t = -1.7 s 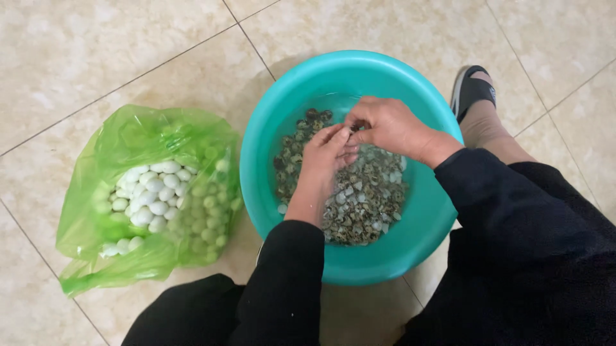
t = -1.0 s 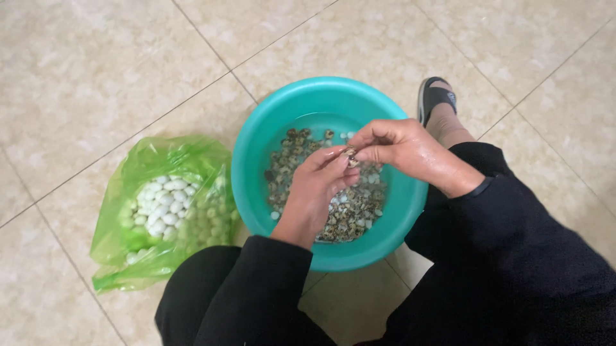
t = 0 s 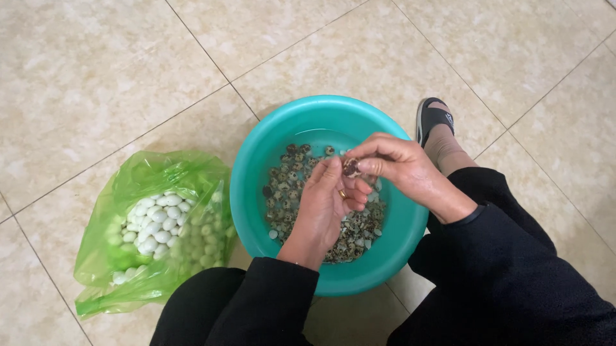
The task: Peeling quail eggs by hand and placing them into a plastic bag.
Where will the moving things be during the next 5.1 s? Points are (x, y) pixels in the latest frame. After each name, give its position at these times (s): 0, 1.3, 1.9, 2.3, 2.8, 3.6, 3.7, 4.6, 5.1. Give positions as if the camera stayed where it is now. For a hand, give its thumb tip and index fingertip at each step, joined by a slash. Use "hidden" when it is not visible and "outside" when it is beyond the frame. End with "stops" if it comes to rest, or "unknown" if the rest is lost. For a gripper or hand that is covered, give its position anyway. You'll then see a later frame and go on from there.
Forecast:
left hand: (333, 156)/(346, 163) (350, 167)/(348, 156) (357, 171)/(354, 161) (352, 170)/(349, 145) (357, 175)/(351, 156) (361, 174)/(356, 158) (357, 174)/(355, 155) (361, 177)/(352, 156) (369, 183)/(359, 162)
right hand: (359, 167)/(350, 157) (363, 164)/(364, 168) (370, 164)/(374, 170) (379, 164)/(384, 168) (370, 164)/(369, 168) (378, 166)/(377, 169) (378, 168)/(376, 169) (374, 169)/(374, 170) (373, 168)/(375, 175)

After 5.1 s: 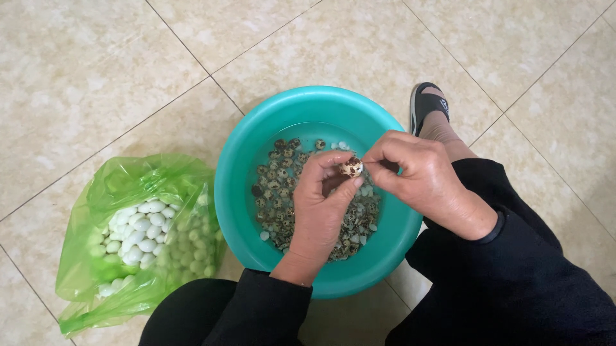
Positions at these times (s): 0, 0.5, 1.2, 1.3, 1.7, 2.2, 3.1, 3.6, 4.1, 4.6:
quail egg: (352, 167) (355, 165) (354, 165) (355, 166) (359, 166) (364, 170) (361, 169) (366, 175) (363, 172) (354, 174)
left hand: (364, 179)/(353, 158) (358, 177)/(353, 153) (360, 178)/(350, 156) (364, 180)/(352, 157) (360, 173)/(358, 150) (371, 185)/(365, 154) (367, 185)/(359, 153) (369, 189)/(347, 138) (368, 191)/(362, 156) (367, 185)/(350, 165)
right hand: (368, 164)/(370, 171) (381, 161)/(382, 164) (373, 162)/(374, 170) (373, 163)/(374, 170) (379, 164)/(380, 173) (385, 177)/(384, 178) (378, 173)/(377, 161) (387, 162)/(387, 167) (390, 167)/(382, 166) (373, 175)/(375, 179)

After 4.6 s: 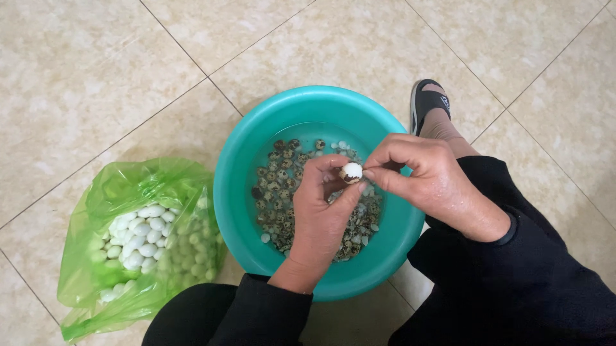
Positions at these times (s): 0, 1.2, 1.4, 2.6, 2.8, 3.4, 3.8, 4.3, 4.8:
quail egg: (351, 173) (355, 177) (358, 178) (357, 175) (358, 174) (368, 178) (359, 177) (346, 172) (346, 169)
left hand: (365, 184)/(346, 164) (363, 183)/(348, 168) (366, 183)/(350, 166) (371, 190)/(355, 166) (372, 188)/(358, 163) (367, 190)/(361, 155) (367, 192)/(361, 163) (353, 179)/(347, 156) (343, 170)/(341, 146)
right hand: (370, 173)/(372, 178) (373, 174)/(373, 183) (374, 173)/(376, 182) (375, 168)/(375, 176) (380, 167)/(382, 173) (392, 160)/(395, 165) (387, 170)/(389, 172) (385, 167)/(387, 159) (369, 172)/(368, 171)

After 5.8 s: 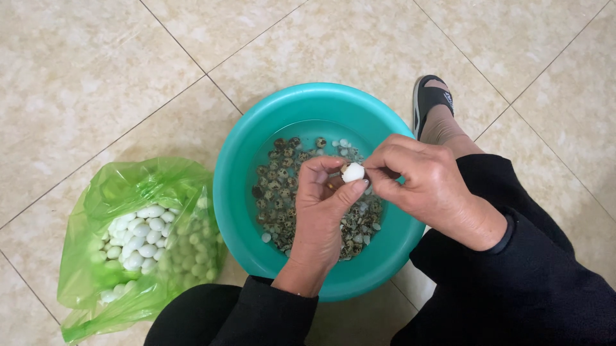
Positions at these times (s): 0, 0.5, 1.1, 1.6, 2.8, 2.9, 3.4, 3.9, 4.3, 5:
quail egg: (352, 173) (362, 175) (366, 174) (365, 174) (357, 170) (356, 170) (358, 172) (360, 169) (354, 169) (354, 172)
left hand: (366, 182)/(341, 164) (363, 182)/(360, 160) (361, 178)/(359, 149) (363, 178)/(359, 163) (353, 176)/(353, 153) (355, 175)/(350, 153) (362, 180)/(350, 159) (355, 176)/(344, 153) (351, 172)/(348, 157) (362, 178)/(346, 162)
right hand: (374, 163)/(370, 174) (391, 156)/(390, 166) (387, 164)/(388, 164) (383, 167)/(386, 173) (386, 166)/(389, 170) (382, 169)/(386, 172) (379, 163)/(380, 173) (385, 163)/(387, 172) (394, 160)/(393, 162) (376, 169)/(374, 171)

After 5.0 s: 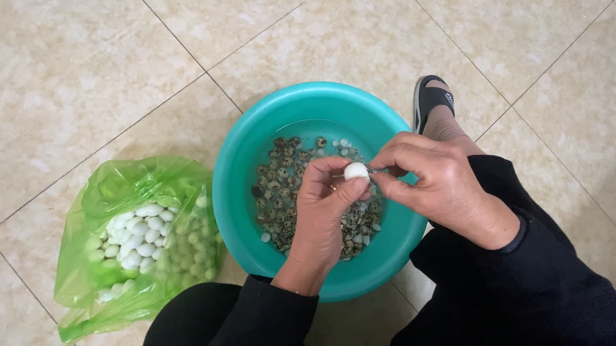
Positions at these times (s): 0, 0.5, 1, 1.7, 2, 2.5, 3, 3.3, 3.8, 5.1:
quail egg: (356, 173) (358, 174) (366, 175) (367, 177) (367, 179) (367, 179) (364, 176) (363, 174) (362, 170) (332, 161)
strip of eggshell: hidden hidden hidden hidden hidden hidden (379, 170) (377, 171) (385, 154) (430, 125)
left hand: (364, 179)/(348, 163) (368, 180)/(349, 165) (367, 183)/(361, 160) (375, 193)/(354, 160) (379, 195)/(354, 155) (377, 195)/(356, 155) (374, 191)/(349, 148) (371, 188)/(341, 141) (353, 179)/(335, 139) (324, 169)/(309, 138)
right hand: (378, 170)/(377, 172) (381, 168)/(378, 175) (397, 156)/(396, 163) (385, 176)/(390, 171) (388, 179)/(388, 177) (391, 180)/(389, 179) (391, 175)/(391, 174) (392, 177)/(389, 175) (404, 155)/(402, 151) (451, 124)/(444, 123)

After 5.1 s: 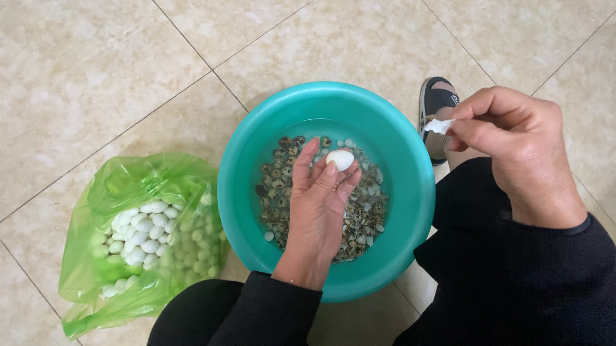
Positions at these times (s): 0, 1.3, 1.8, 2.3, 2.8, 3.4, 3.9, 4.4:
quail egg: (340, 161) (120, 218) hidden hidden hidden hidden hidden hidden
quail egg: (325, 142) (325, 142) (325, 142) (325, 142) (325, 142) (335, 136) (332, 126) (331, 167)
left hand: (332, 169)/(317, 138) (133, 223)/(39, 206) (128, 230)/(79, 219) (297, 184)/(298, 172) (328, 210)/(317, 191) (316, 192)/(312, 184) (313, 180)/(307, 170) (340, 169)/(331, 150)
right hand: (461, 125)/(454, 124) (407, 158)/(411, 155) (407, 166)/(409, 160) (365, 178)/(366, 180) (359, 157)/(366, 158) (342, 146)/(337, 134) (346, 125)/(338, 114) (339, 163)/(344, 150)

